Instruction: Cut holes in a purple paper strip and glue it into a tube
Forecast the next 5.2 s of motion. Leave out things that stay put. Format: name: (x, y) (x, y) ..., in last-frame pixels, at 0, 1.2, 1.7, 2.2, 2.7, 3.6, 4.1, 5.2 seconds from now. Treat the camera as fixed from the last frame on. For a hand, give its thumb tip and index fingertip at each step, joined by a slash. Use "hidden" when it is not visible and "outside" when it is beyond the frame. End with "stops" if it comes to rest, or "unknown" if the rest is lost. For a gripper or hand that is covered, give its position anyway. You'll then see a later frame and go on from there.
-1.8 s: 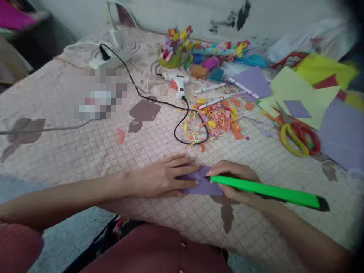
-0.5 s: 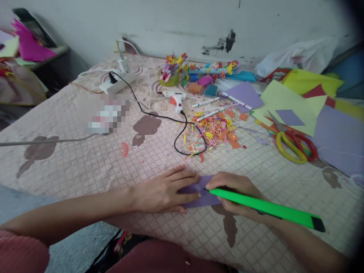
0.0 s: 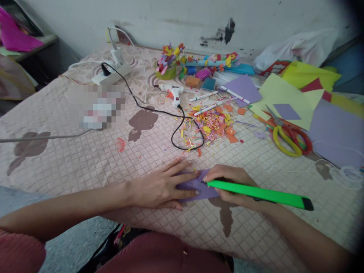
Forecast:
purple paper strip with holes: (197, 186) (197, 186) (196, 189) (195, 189) (194, 190) (193, 192) stops
green utility knife: (259, 194) (259, 191) (259, 193) (258, 190) (257, 189) (256, 191) (255, 189) (254, 186)
left hand: (181, 210)/(197, 195) (184, 214)/(199, 194) (184, 220)/(199, 195) (183, 218)/(199, 195) (183, 218)/(200, 196) (183, 221)/(200, 196) (184, 215)/(200, 196) (184, 215)/(200, 196)
right hand: (215, 188)/(206, 184) (215, 188)/(206, 184) (215, 189)/(205, 186) (216, 190)/(206, 186) (218, 192)/(206, 185) (214, 191)/(205, 186) (216, 193)/(205, 186) (222, 195)/(206, 186)

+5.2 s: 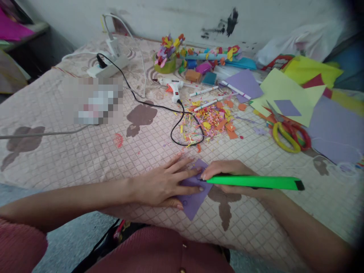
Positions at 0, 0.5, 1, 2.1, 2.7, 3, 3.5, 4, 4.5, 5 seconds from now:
right hand: (221, 191)/(205, 181) (220, 189)/(205, 180) (221, 190)/(205, 181) (223, 191)/(206, 181) (224, 190)/(206, 181) (223, 190)/(206, 181) (223, 191)/(205, 181) (231, 192)/(206, 181) (225, 191)/(206, 181) (225, 193)/(206, 182)

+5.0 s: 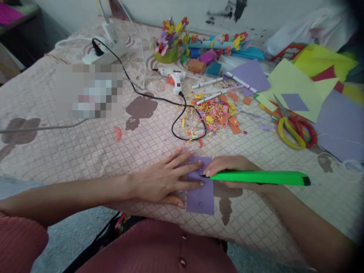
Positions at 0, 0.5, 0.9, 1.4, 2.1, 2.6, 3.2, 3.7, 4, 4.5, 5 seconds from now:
green utility knife: (258, 177) (259, 178) (260, 180) (260, 180) (259, 180) (259, 180) (259, 181) (260, 181) (259, 181) (259, 181) (260, 185)
right hand: (227, 188)/(207, 177) (225, 187)/(208, 177) (226, 188)/(208, 178) (225, 188)/(209, 178) (225, 189)/(209, 179) (225, 189)/(208, 177) (225, 189)/(208, 178) (223, 188)/(208, 178) (222, 188)/(208, 177) (222, 188)/(208, 178) (218, 185)/(207, 179)

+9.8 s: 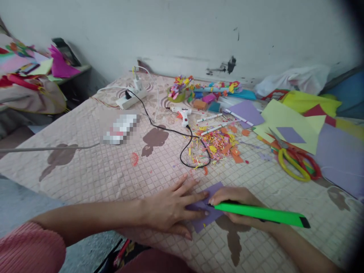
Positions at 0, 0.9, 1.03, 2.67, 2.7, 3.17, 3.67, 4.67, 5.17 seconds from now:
purple paper strip with holes: (206, 206) (210, 163) stops
green utility knife: (260, 214) (252, 215) (252, 215) (221, 198) stops
blue paper tube decorated with flowers: (216, 89) (216, 89) (216, 89) (216, 89) (211, 88) (235, 66) (330, 200) hidden hidden
left hand: (190, 242)/(207, 216) (143, 142)/(140, 131) (134, 129)/(123, 117) (175, 154)/(182, 150) (175, 154)/(183, 150) (174, 153)/(181, 151) (177, 155)/(184, 155) stops
right hand: (222, 214)/(213, 206) (222, 215)/(212, 207) (223, 216)/(212, 207) (232, 87)/(234, 87) (232, 87)/(234, 87) (263, 74)/(261, 77) (334, 141)/(327, 141) unknown

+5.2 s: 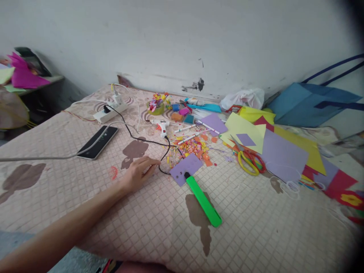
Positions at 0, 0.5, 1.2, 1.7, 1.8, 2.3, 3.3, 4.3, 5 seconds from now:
purple paper strip with holes: (186, 169) (186, 169) (186, 169) (186, 169) (186, 169) (186, 166) (197, 218) (193, 212) (187, 196)
green utility knife: (203, 200) (203, 200) (235, 190) (240, 178) (238, 178) (248, 177) (247, 177) (248, 180) (241, 201)
left hand: (155, 165)/(161, 165) (172, 182)/(178, 180) (167, 172)/(168, 172) (175, 173)/(173, 169) (180, 177)/(176, 168) (175, 168)/(177, 161) (188, 232)/(197, 205) (185, 220)/(190, 203) (173, 229)/(181, 205)

